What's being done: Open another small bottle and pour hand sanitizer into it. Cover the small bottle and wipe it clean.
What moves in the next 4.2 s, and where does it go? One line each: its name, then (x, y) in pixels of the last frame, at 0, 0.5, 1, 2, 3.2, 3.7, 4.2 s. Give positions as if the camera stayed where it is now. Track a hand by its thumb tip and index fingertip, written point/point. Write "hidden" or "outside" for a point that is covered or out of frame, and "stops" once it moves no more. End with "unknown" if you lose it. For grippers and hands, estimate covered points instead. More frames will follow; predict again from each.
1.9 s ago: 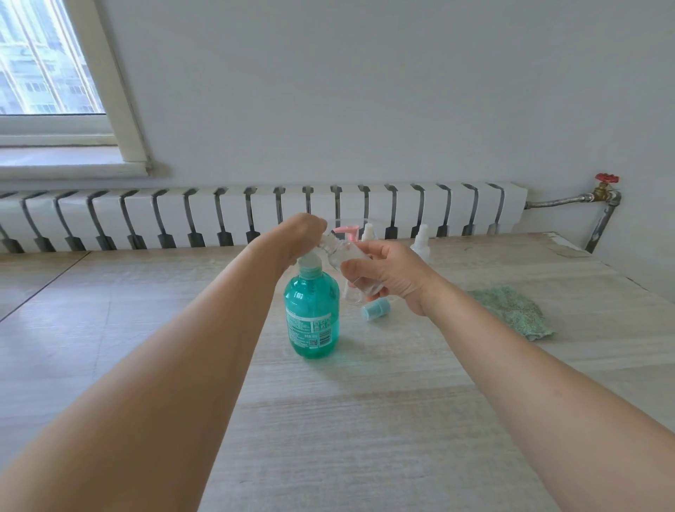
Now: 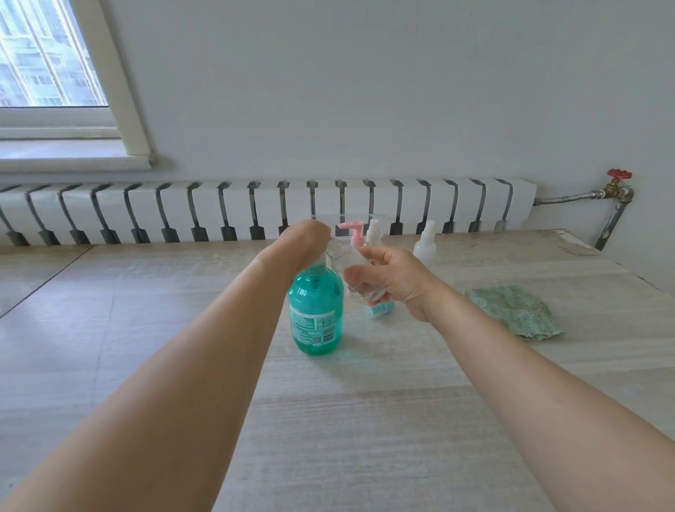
small clear spray bottle: (358, 270) (359, 261) (357, 269) (378, 266) (440, 303) (446, 308) (450, 305)
teal spray cap: (381, 308) (381, 308) (381, 308) (381, 308) (392, 302) (389, 292) hidden
left hand: (324, 235)/(323, 242) (328, 220)/(325, 230) (324, 234)/(324, 240) (333, 199)/(324, 226) (383, 306)/(375, 292) (376, 301)/(378, 286) (373, 294)/(380, 270)
right hand: (341, 268)/(344, 254) (341, 260)/(344, 241) (341, 268)/(344, 251) (363, 265)/(366, 248) (423, 299)/(437, 288) (427, 308)/(445, 293) (430, 315)/(449, 293)

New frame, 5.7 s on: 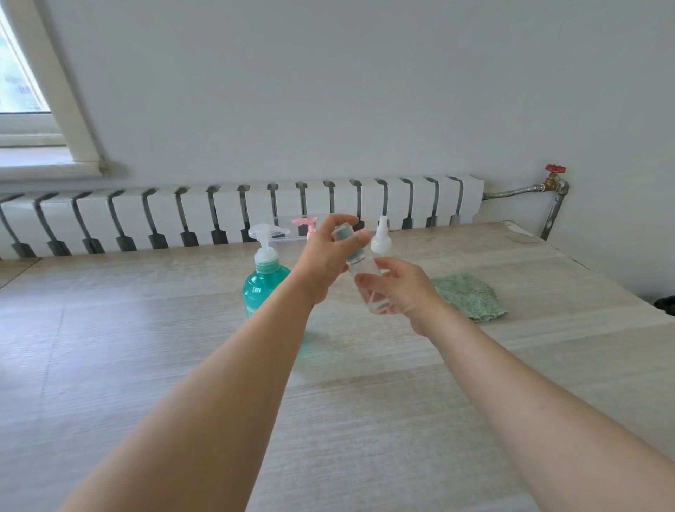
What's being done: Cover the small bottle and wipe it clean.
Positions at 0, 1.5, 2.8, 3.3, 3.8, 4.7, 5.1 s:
small clear spray bottle: (370, 284) (362, 285) (367, 275) (370, 276) (371, 278) (361, 269) (368, 270)
teal spray cap: (346, 236) (341, 235) (350, 227) (352, 227) (355, 230) (352, 244) (364, 246)
left hand: (366, 236)/(362, 221) (366, 233)/(342, 224) (371, 237)/(347, 220) (378, 233)/(355, 228) (375, 237)/(362, 234) (373, 264)/(356, 252) (378, 269)/(364, 258)
right hand: (353, 277)/(361, 263) (347, 274)/(352, 262) (354, 267)/(356, 255) (355, 265)/(358, 254) (357, 266)/(357, 257) (397, 283)/(398, 268) (394, 288)/(394, 273)

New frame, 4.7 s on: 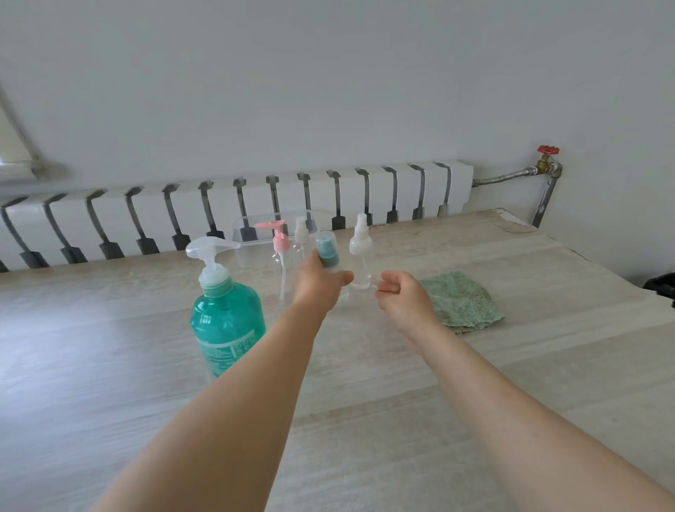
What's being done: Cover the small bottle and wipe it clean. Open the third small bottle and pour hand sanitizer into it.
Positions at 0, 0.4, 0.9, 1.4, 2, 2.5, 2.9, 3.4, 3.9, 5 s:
teal spray cap: (327, 249) (342, 249) stops
clear pump bottle: (288, 278) (288, 278) (288, 278) (285, 275) (313, 313) (330, 327) (333, 327) (333, 324) (339, 323) (414, 303)
pink pump cap with tube: (278, 236) (278, 236) (278, 236) (278, 236) (305, 246) (306, 251) (311, 243) (306, 245) (318, 239) (278, 283)
left hand: (353, 270)/(333, 257) (360, 274)/(343, 262) (294, 265)/(260, 262) (298, 263)/(279, 254) (344, 265)/(315, 268) (320, 257)/(323, 258) (316, 268)/(328, 239) (327, 254)/(331, 253) (329, 252)/(329, 246) (302, 286)/(285, 281)
right hand: (380, 291)/(382, 272) (377, 295)/(377, 278) (350, 283)/(356, 304) (343, 294)/(335, 289) (309, 297)/(315, 287) (317, 308)/(325, 284) (324, 309)/(325, 293) (319, 309)/(329, 282) (323, 309)/(334, 283) (412, 304)/(426, 282)

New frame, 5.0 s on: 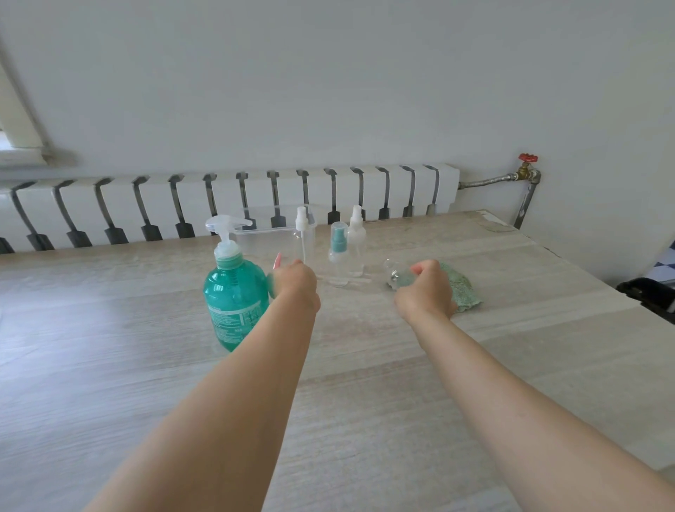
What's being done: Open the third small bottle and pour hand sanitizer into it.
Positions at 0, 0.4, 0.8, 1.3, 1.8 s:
clear pump bottle: (402, 281) (381, 289) (367, 291) (325, 281) (296, 263)
pink pump cap with tube: (280, 266) (285, 276) (291, 286) (299, 301) (299, 301)
right hand: (400, 287)/(413, 267) (369, 301)/(384, 274) (351, 299)/(367, 272) (310, 283)/(325, 258) (280, 273)/(295, 240)

